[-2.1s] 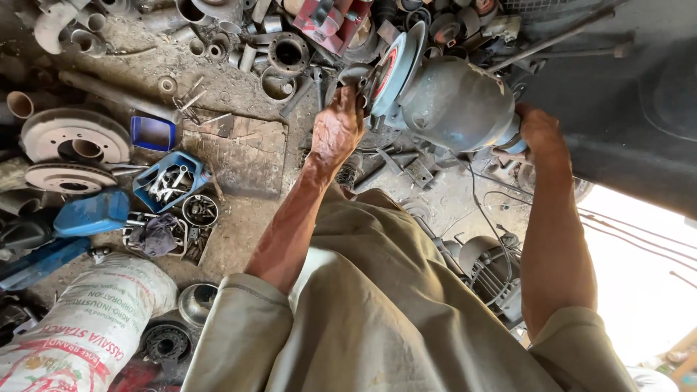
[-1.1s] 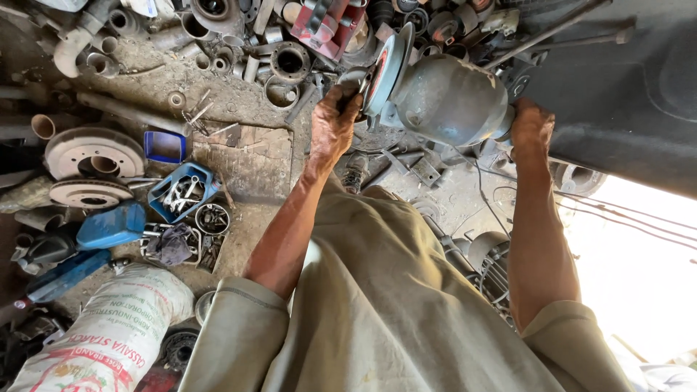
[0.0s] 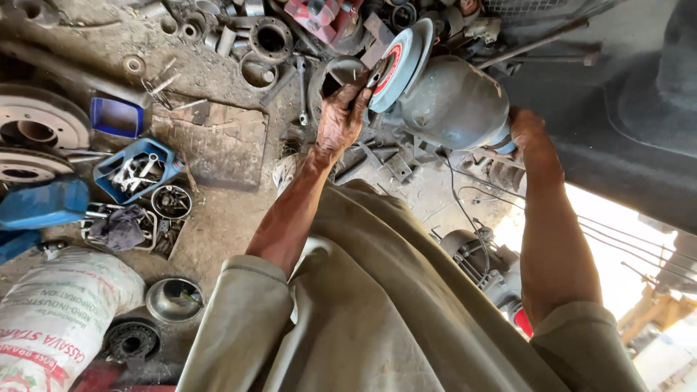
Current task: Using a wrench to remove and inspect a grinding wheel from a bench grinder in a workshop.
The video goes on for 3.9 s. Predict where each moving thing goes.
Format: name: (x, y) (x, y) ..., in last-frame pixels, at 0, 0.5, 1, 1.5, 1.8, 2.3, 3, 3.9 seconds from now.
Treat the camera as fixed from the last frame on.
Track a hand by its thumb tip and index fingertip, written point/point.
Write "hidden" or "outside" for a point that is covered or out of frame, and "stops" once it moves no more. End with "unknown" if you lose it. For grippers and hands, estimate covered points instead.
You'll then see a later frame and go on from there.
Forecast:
adjustable wrench: (372, 79) (372, 77) (371, 78) (372, 77) (374, 70) (362, 80) (375, 77) (340, 75)
left hand: (370, 88)/(372, 73) (368, 87)/(371, 69) (370, 88)/(374, 83) (370, 84)/(371, 82) (371, 82)/(371, 70) (357, 90)/(357, 95) (374, 93)/(365, 63) (341, 80)/(332, 71)
right hand: (502, 127)/(498, 121) (518, 118)/(508, 115) (511, 117)/(506, 116) (508, 117)/(507, 126) (471, 62)/(499, 10) (384, 109)/(386, 59) (372, 114)/(368, 43) (370, 114)/(389, 54)

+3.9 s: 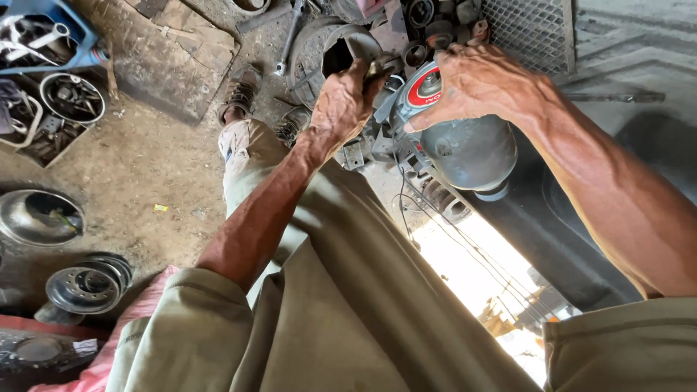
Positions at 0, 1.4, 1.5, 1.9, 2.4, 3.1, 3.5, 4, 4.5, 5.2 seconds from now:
adjustable wrench: (378, 70) (407, 82) (407, 80) (396, 83) (406, 70) outside outside hidden hidden hidden
left hand: (378, 76)/(371, 60) (392, 100)/(412, 76) (387, 99)/(412, 73) (400, 95)/(386, 97) (403, 88)/(391, 89) outside outside unknown
right hand: (411, 137)/(448, 83) (410, 141)/(439, 73) (411, 144)/(441, 77) (430, 142)/(431, 86) (430, 131)/(424, 78) (459, 107)/(491, 8) (558, 210)/(565, 199) (522, 239)/(522, 237) (535, 214)/(514, 209) (535, 189)/(501, 188)

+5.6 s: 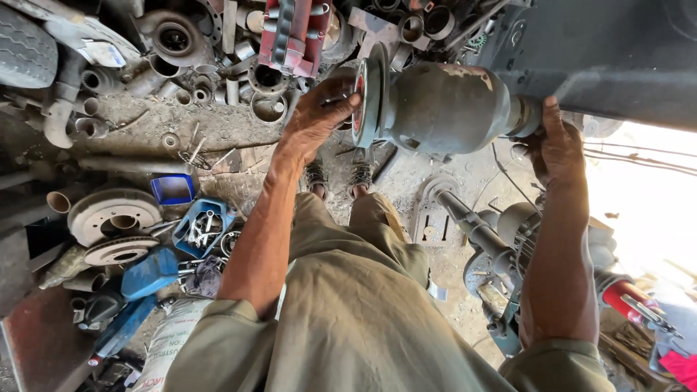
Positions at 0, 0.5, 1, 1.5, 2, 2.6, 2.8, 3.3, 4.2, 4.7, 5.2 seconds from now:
left hand: (358, 103)/(351, 78) (347, 100)/(351, 78) (349, 109)/(351, 80) (349, 109)/(352, 79) (353, 107)/(352, 75) (358, 105)/(353, 68) (367, 107)/(351, 60) (373, 114)/(360, 66) (351, 102)/(348, 101) (352, 97)/(349, 96) (345, 103)/(349, 97)
right hand: (549, 98)/(528, 112) (542, 121)/(531, 103) (559, 110)/(530, 99) (548, 126)/(545, 103) (560, 107)/(532, 94) (562, 102)/(534, 87) (559, 101)/(529, 88) (544, 103)/(520, 105) (543, 106)/(518, 103) (540, 112)/(523, 95) (548, 126)/(543, 97)

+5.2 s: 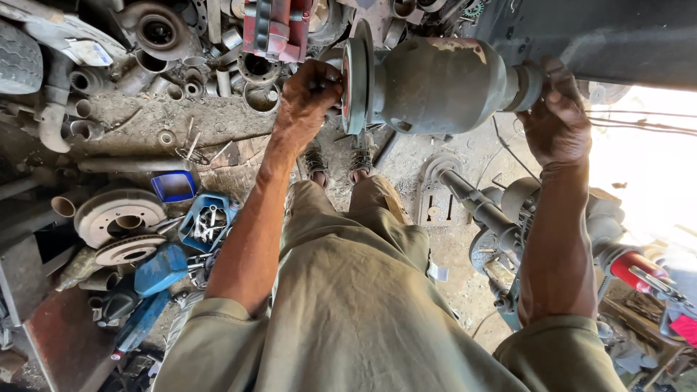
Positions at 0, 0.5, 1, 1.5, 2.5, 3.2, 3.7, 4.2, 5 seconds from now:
small round grinder shaft pulley: (529, 87) (525, 88) (529, 89) (519, 89) (514, 94) (518, 89) stops
left hand: (333, 90)/(337, 82) (334, 93)/(338, 81) (317, 56)/(331, 48) (342, 64)/(337, 45) (301, 42)/(299, 20) (311, 66)/(308, 68) unknown
right hand: (546, 100)/(541, 69) (544, 82)/(519, 72) (558, 78)/(526, 65) (540, 75)/(506, 74) (537, 75)/(504, 89) (534, 74)/(536, 98) (541, 79)/(517, 89) (541, 80)/(518, 84) (533, 85)/(512, 66)

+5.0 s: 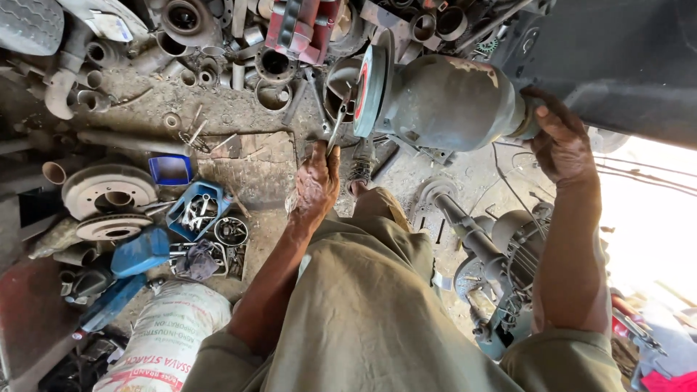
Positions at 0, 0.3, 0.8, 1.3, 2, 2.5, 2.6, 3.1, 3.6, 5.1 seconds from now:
adjustable wrench: (335, 128) (336, 127) (337, 124) (337, 122) (339, 122) (338, 123) (338, 123) (319, 125) (321, 126) (302, 152)
left hand: (333, 151)/(324, 139) (336, 150)/(320, 133) (337, 145)/(324, 131) (337, 142)/(325, 127) (339, 143)/(331, 137) (338, 147)/(332, 137) (334, 142)/(328, 139) (324, 141)/(321, 139) (329, 142)/(326, 140) (310, 167)/(308, 168)
right hand: (538, 113)/(520, 93) (547, 102)/(529, 115) (543, 93)/(524, 118) (541, 91)/(530, 117) (541, 90)/(535, 131) (542, 95)/(536, 130) (542, 98)/(517, 111) (536, 120)/(527, 95) (554, 117)/(548, 106) (335, 254)/(339, 229)

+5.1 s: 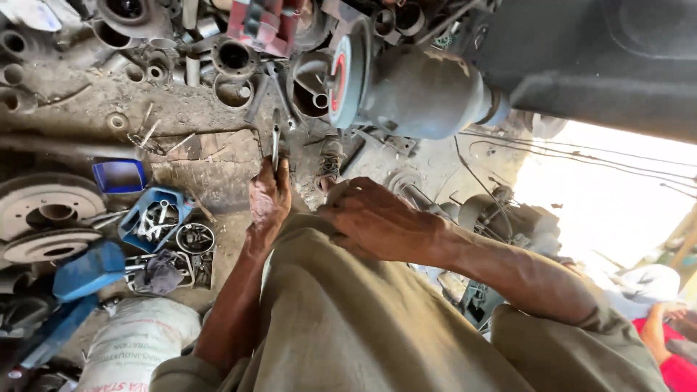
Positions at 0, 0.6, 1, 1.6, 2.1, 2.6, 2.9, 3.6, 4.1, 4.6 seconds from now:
adjustable wrench: (276, 147) (286, 127) (298, 91) (314, 78) (313, 78) (314, 79) (295, 73) (292, 72) (316, 89) (308, 88)
grinding wheel with red label: (344, 82) (340, 82) (337, 75) stops
left hand: (286, 162)/(283, 164) (294, 149)/(293, 149) (301, 114)/(309, 111) (315, 96)/(325, 94) (315, 98)/(323, 95) (316, 98)/(324, 101) (299, 95)/(281, 60) (297, 97)/(284, 64) (318, 111)/(309, 75) (311, 110)/(299, 75)
right hand: (328, 247)/(329, 223) (359, 42)/outside (321, 74)/(377, 26) (322, 77)/(368, 44) (331, 80)/(367, 38) (335, 72)/(372, 38) (337, 70)/(371, 44) (336, 73)/(374, 37) (339, 67)/(374, 35) (327, 93)/(368, 51)

